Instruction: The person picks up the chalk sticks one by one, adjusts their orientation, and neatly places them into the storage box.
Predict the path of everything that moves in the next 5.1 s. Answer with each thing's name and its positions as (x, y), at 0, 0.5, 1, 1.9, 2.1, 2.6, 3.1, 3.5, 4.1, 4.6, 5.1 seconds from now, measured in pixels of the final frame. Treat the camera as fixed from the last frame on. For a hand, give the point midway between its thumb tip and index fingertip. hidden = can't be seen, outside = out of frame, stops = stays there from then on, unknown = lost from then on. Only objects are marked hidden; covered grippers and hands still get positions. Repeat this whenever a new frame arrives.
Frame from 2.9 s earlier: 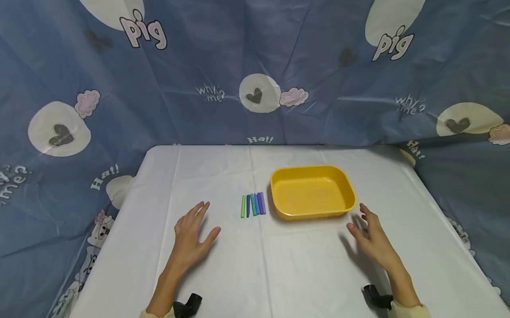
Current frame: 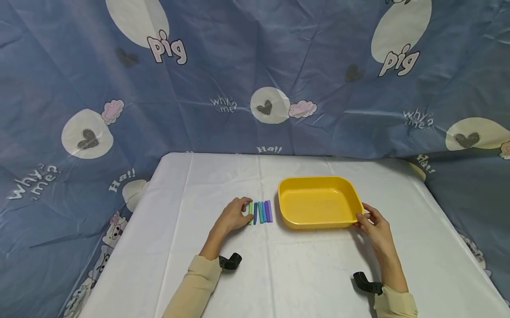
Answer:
light green chalk stick: (251, 212) (249, 211) (250, 208) (260, 199) (264, 198) (269, 197) (276, 194) (282, 191) (293, 191) (298, 192) (305, 190)
left hand: (247, 208) (246, 207) (245, 202) (255, 193) (258, 192) (264, 191) (271, 188) (277, 185) (287, 184) (291, 186) (300, 185)

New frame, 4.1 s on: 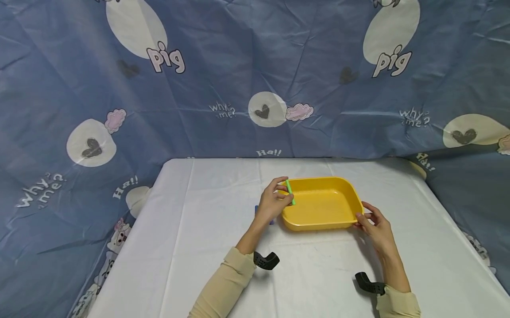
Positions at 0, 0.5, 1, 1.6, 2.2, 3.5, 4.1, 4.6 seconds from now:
light green chalk stick: (291, 193) (296, 193) (304, 191) (313, 192) (315, 193) (324, 196) (328, 201) (327, 203)
left hand: (286, 186) (290, 187) (298, 187) (308, 186) (311, 188) (318, 191) (322, 196) (322, 198)

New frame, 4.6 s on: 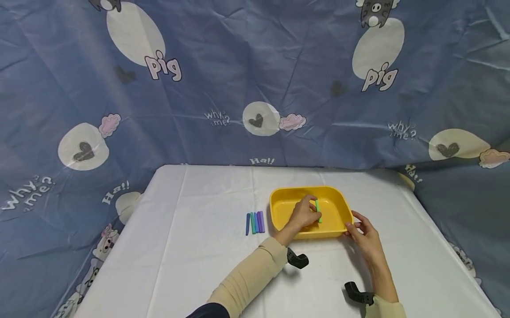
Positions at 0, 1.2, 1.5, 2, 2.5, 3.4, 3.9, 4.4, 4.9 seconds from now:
left hand: (314, 206) (315, 210) (315, 211) (315, 209) (314, 205) (313, 198) (313, 195) (310, 192) (302, 191)

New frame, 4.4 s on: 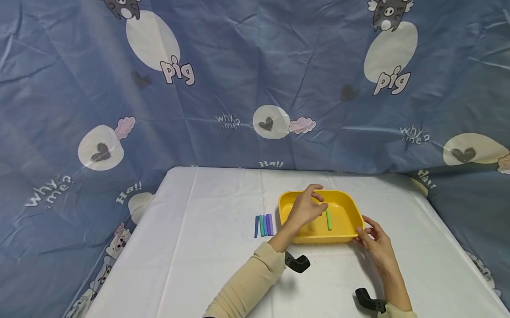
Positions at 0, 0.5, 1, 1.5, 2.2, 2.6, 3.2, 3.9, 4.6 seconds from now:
left hand: (320, 195) (312, 193) (304, 190) (296, 189) (275, 187) (261, 188) (252, 193) (249, 204) (251, 213)

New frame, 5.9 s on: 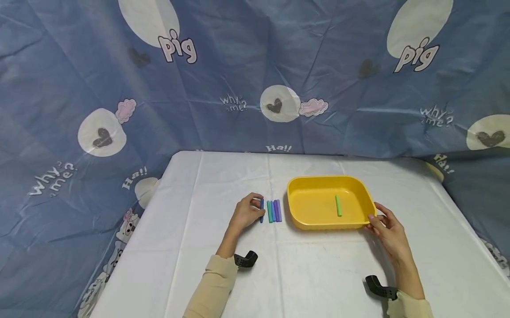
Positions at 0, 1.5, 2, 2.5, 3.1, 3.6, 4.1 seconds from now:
dark blue chalk stick: (262, 209) (282, 190) (292, 187) (300, 186) (311, 188) (318, 189) (323, 191)
left hand: (259, 204) (276, 185) (286, 182) (294, 181) (305, 183) (311, 184) (317, 186)

